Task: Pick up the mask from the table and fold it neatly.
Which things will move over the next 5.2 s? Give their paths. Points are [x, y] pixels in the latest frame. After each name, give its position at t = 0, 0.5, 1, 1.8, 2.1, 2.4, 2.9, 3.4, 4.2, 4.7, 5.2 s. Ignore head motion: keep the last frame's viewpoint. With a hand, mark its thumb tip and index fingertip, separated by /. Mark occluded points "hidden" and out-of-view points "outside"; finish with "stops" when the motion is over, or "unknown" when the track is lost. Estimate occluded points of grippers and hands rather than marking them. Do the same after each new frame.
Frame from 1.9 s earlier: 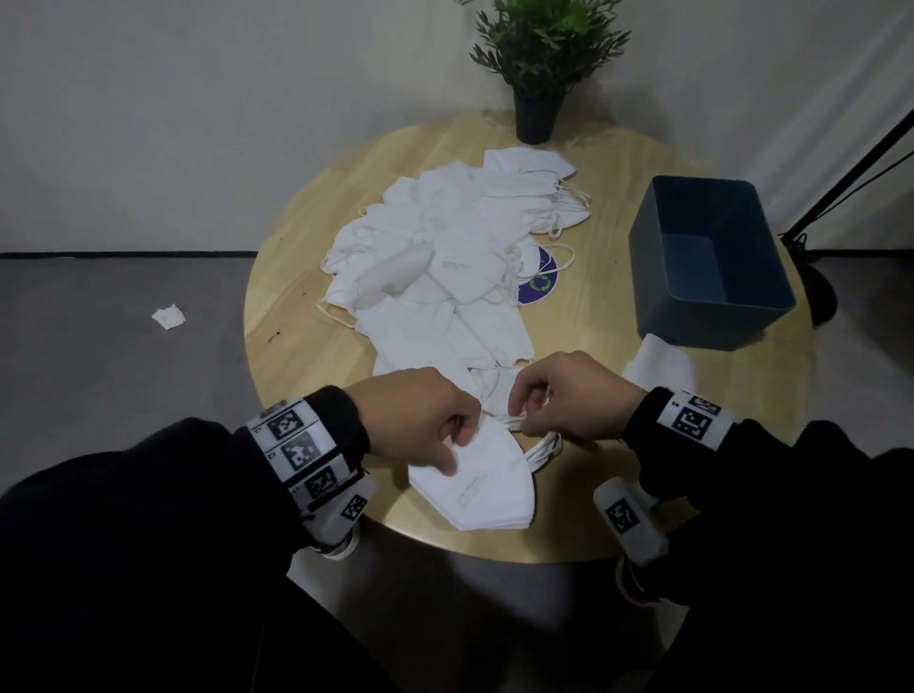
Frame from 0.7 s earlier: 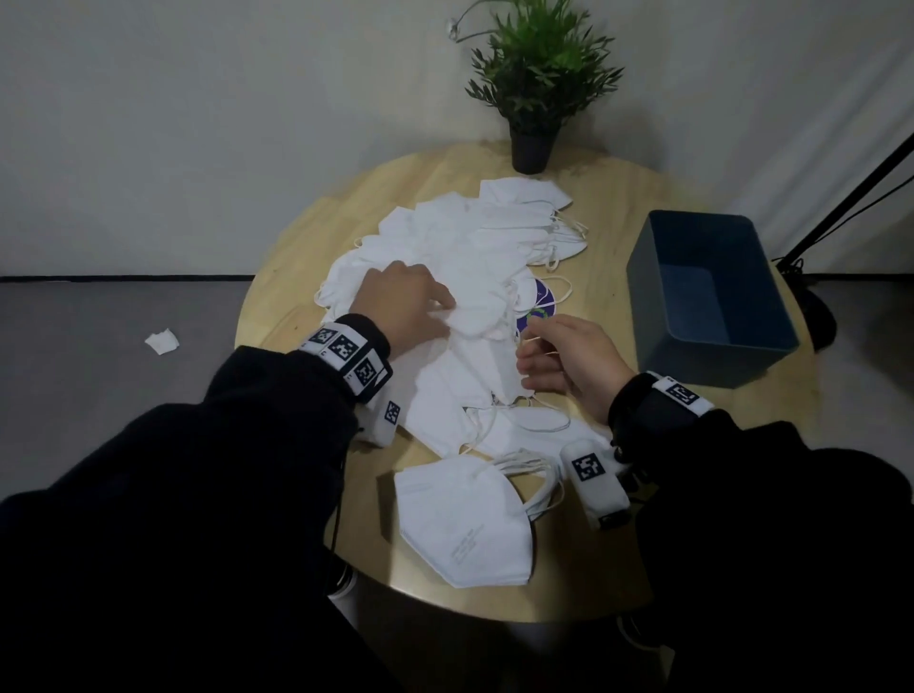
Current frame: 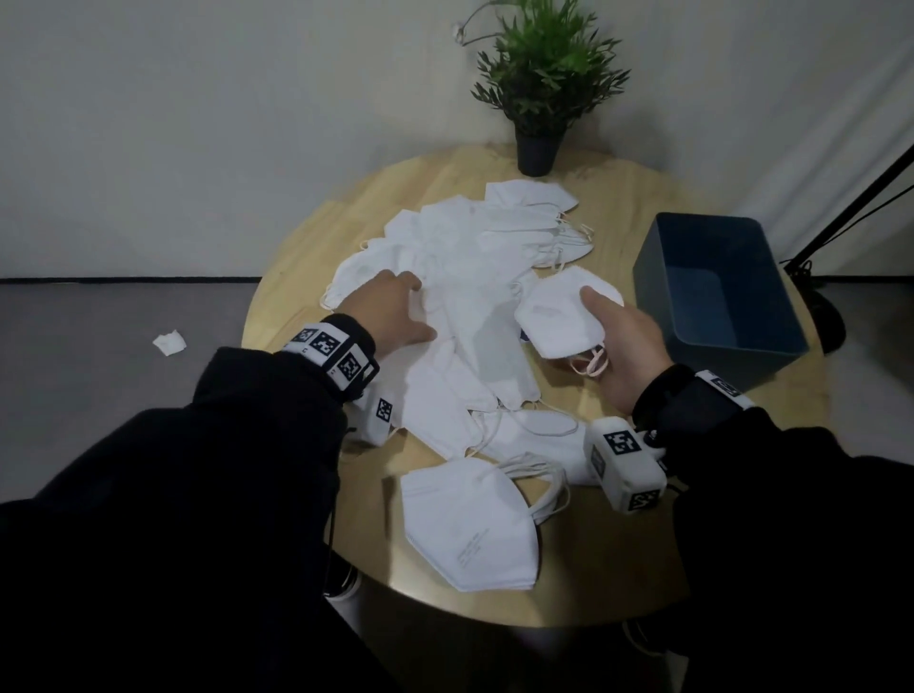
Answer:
white folded mask: [566, 313] [551, 325] [542, 341] [544, 335] [559, 332] [567, 325] [560, 326] [522, 330] [490, 383] [526, 339] [513, 326]
white folded mask: hidden hidden hidden hidden hidden hidden hidden [476, 272] [499, 321] [447, 328] [476, 325]
small white mask: [407, 303] [396, 210] [359, 229] [331, 243] stops
long white mask: hidden hidden hidden [496, 264] [471, 225] [439, 236] [428, 303] stops
left hand: [431, 330]/[416, 287] [359, 219]/[360, 213] [318, 263]/[313, 215] [449, 258]/[451, 257] [428, 199]/[432, 183] [394, 195]/[383, 177] [349, 215]/[318, 157] [459, 247]/[472, 238] [499, 336]/[482, 263] [437, 306]/[402, 299] [457, 305]/[464, 288]
right hand: [579, 293]/[573, 296] [572, 309]/[573, 314] [563, 331]/[558, 326] [566, 331]/[560, 324] [584, 328]/[580, 321] [596, 319]/[591, 315] [588, 314]/[582, 313] [556, 327]/[540, 318] [512, 366]/[514, 322] [544, 353]/[536, 348] [541, 356]/[521, 341]

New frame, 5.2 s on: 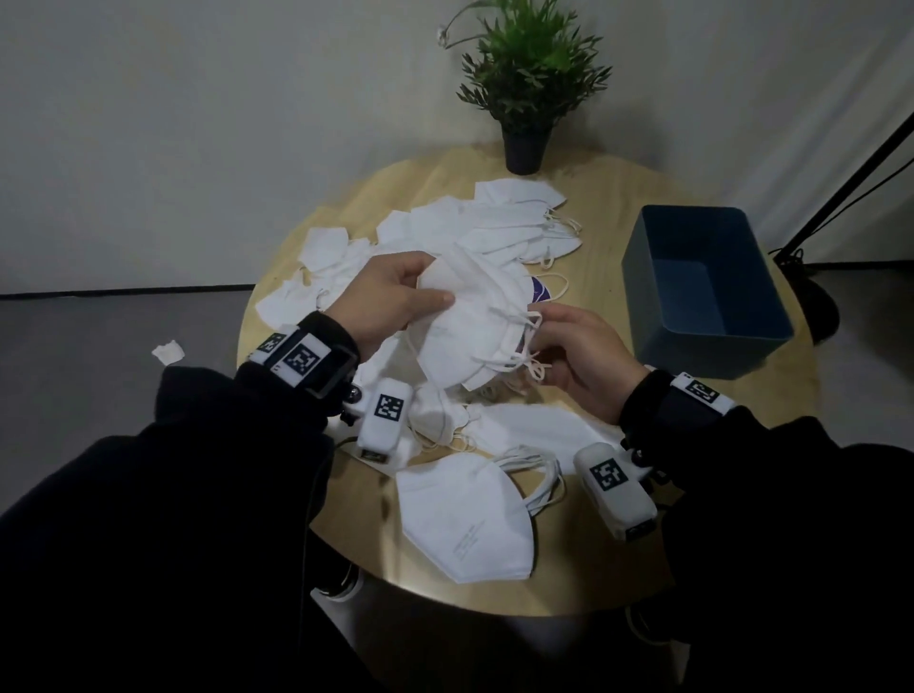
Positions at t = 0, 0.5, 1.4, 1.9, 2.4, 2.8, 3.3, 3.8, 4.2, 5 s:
white folded mask: [467, 321] [472, 334] [464, 512] stops
white folded mask: hidden hidden [502, 295] [502, 295] [515, 284] [553, 258] [584, 287] [589, 281] [593, 276] [598, 247]
white folded mask: hidden hidden hidden hidden hidden hidden hidden hidden [520, 123] [465, 338]
white folded mask: hidden hidden hidden hidden hidden hidden hidden hidden [589, 117] [545, 381]
left hand: [447, 303]/[453, 286] [452, 319]/[464, 262] [409, 502]/[428, 469] [465, 349]/[469, 321] [489, 313]/[480, 297] [520, 268]/[526, 268] [529, 260]/[548, 199] [523, 252]/[554, 206] [513, 159]/[526, 144] [481, 322]/[473, 280]
right hand: [531, 349]/[510, 335] [519, 337]/[525, 334] [527, 467]/[517, 452] [533, 318]/[530, 309] [541, 310]/[545, 304] [529, 291]/[563, 265] [590, 317]/[595, 271] [595, 314]/[599, 266] [600, 307]/[603, 258] [617, 291]/[610, 242]

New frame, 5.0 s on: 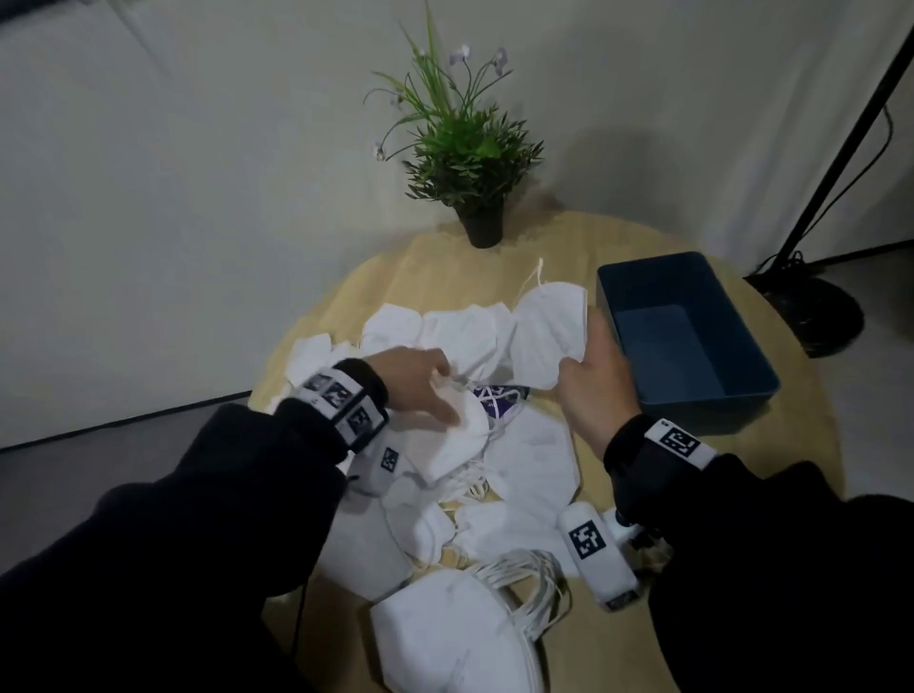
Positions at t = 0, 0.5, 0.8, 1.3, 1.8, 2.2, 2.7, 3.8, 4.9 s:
white folded mask: [547, 333] [551, 325] [490, 368] [491, 379] hidden hidden hidden hidden hidden
white folded mask: [447, 432] [354, 341] [479, 389] [468, 388] [466, 443] [422, 502] [465, 638] [464, 652] [464, 652]
white folded mask: [534, 457] [534, 457] [534, 457] [534, 457] [534, 457] [534, 457] [534, 457] [526, 418] [497, 429]
white folded mask: hidden hidden hidden hidden hidden hidden [481, 363] [481, 363] [467, 423]
left hand: [455, 417]/[445, 371] [334, 334]/[333, 314] [477, 399]/[476, 384] [434, 397]/[433, 360] [444, 423]/[455, 376] [385, 474]/[408, 465] [428, 619]/[453, 579] [458, 357]/[457, 355] [447, 376]/[447, 379]
right hand: [580, 369]/[563, 320] [560, 364]/[560, 306] [488, 414]/[466, 378] [490, 394]/[473, 367] [497, 387]/[482, 394] [514, 461]/[526, 455] [534, 585]/[545, 569] [528, 402]/[534, 396] [514, 353]/[489, 381]

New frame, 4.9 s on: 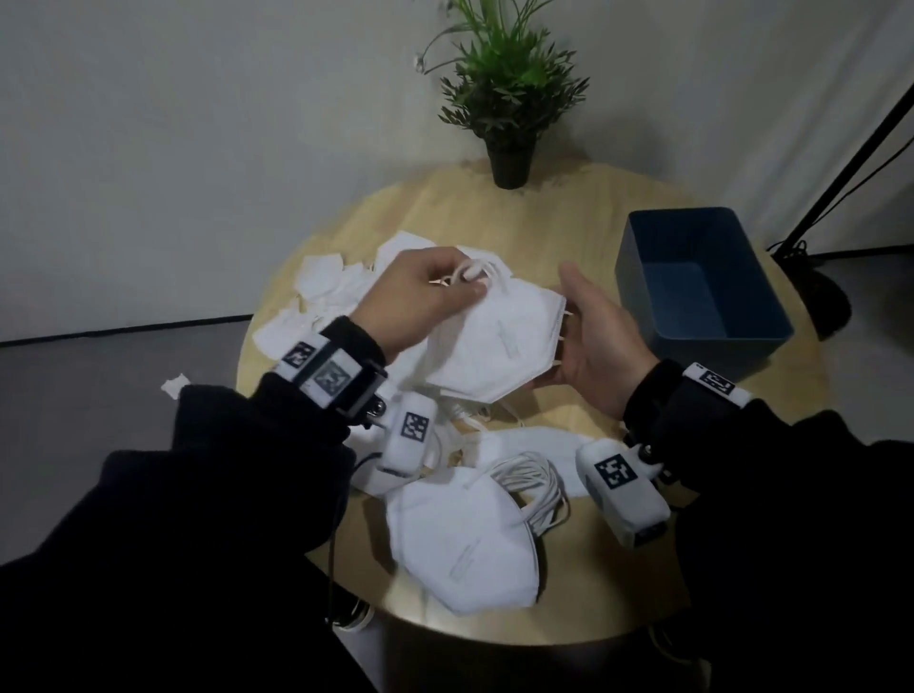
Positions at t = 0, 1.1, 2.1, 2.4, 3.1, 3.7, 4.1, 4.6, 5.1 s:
white folded mask: [493, 337] [439, 444] [463, 540] stops
white folded mask: hidden [506, 317] [506, 317] [506, 317] [559, 255] [576, 276] [533, 280] [498, 280] hidden
white folded mask: hidden [468, 280] [468, 280] [468, 280] [474, 276] [478, 273] [449, 236] [476, 275] [465, 269]
left hand: [483, 287]/[483, 289] [395, 421]/[420, 403] [434, 438]/[436, 406] [463, 310]/[464, 301] [530, 252]/[529, 254] [443, 276]/[432, 270] [412, 264]/[407, 238] [456, 288]/[437, 300] [446, 284]/[425, 302]
right hand: [552, 271]/[520, 299] [531, 391]/[541, 401] [524, 409]/[548, 415] [534, 338]/[538, 335] [539, 285]/[541, 301] [578, 296]/[569, 281] [539, 306]/[535, 288] [500, 320]/[482, 306] [507, 325]/[505, 333]

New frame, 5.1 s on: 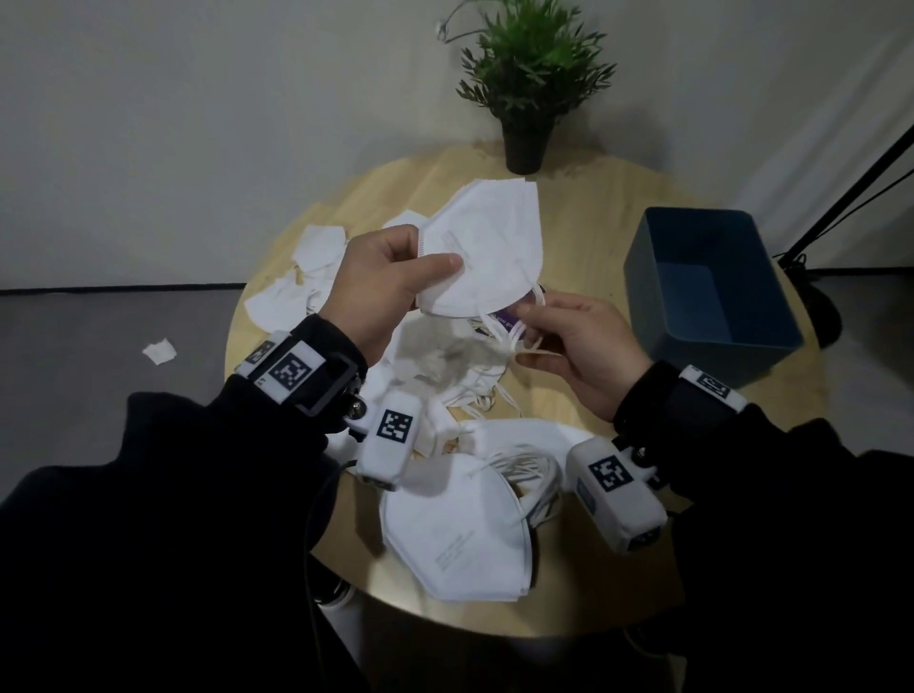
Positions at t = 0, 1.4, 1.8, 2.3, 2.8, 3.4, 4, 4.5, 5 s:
white folded mask: [483, 249] [456, 525] [461, 532] stops
white folded mask: hidden [478, 261] [478, 261] [506, 250] [606, 256] [577, 250] [527, 259] [440, 311] [448, 307]
white folded mask: [406, 221] [406, 221] [406, 221] [406, 221] [427, 218] [453, 213] [495, 290] [417, 345] [429, 354]
left hand: [459, 264]/[434, 282] [408, 493]/[412, 460] [441, 352]/[439, 333] [504, 279]/[473, 259] [554, 246]/[578, 256] [440, 226]/[433, 213] [478, 284]/[489, 265] [403, 324]/[406, 320] [414, 332]/[420, 331]
right hand: [518, 313]/[515, 320] [525, 447]/[520, 436] [520, 345]/[523, 351] [535, 319]/[544, 306] [569, 262]/[573, 264] [573, 291]/[571, 271] [523, 303]/[512, 303] [460, 365]/[484, 372] [475, 337]/[479, 335]

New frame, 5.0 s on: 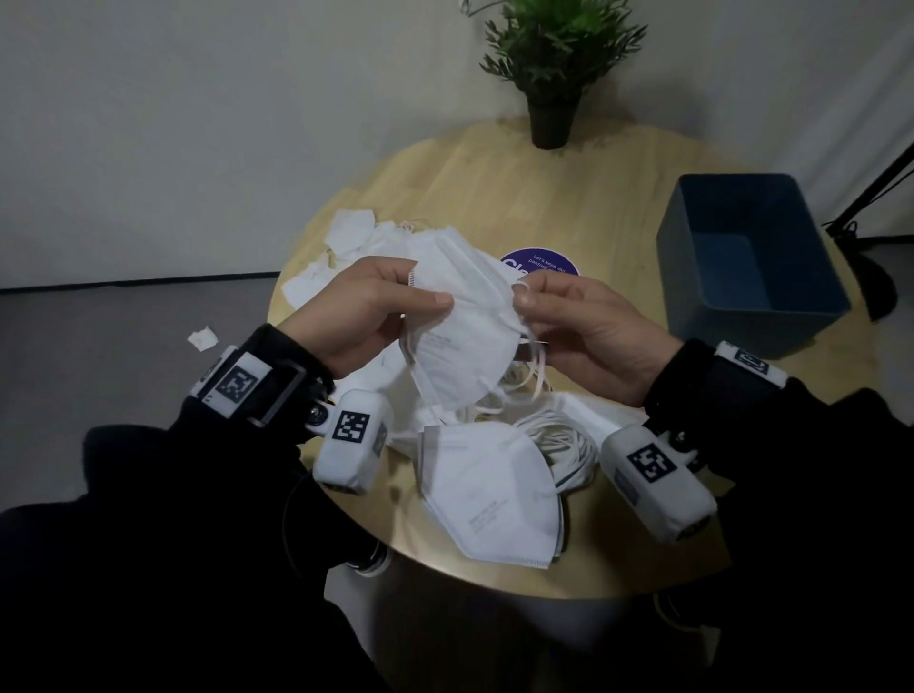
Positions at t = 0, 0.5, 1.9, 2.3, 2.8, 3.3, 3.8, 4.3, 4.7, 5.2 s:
white folded mask: [460, 326] [466, 312] [467, 448] [490, 484] [494, 494] stops
small white mask: [350, 231] [350, 231] [350, 231] [350, 231] [350, 231] [350, 231] [367, 225] [331, 217] stops
long white mask: [433, 295] [433, 295] [433, 295] [433, 295] [433, 295] [433, 295] [460, 226] [447, 221] stops
white folded mask: hidden hidden hidden hidden hidden hidden hidden [600, 275] [589, 317] [608, 265]
white folded mask: hidden hidden hidden hidden hidden hidden hidden [444, 347] [444, 347] [455, 303]
left hand: [444, 306]/[450, 306] [441, 297]/[439, 294] [419, 455]/[439, 385] [447, 491]/[440, 426] [458, 419]/[458, 379] [387, 327]/[341, 313] [461, 314]/[427, 248] [394, 256]/[402, 226] [420, 289]/[412, 279] [453, 286]/[437, 290]
right hand: [505, 307]/[508, 307] [528, 302]/[534, 320] [553, 380]/[539, 364] [561, 402]/[563, 402] [599, 405]/[576, 391] [478, 313]/[510, 322] [512, 296]/[518, 286] [603, 224]/[596, 196] [586, 300]/[608, 284] [613, 236]/[614, 229]

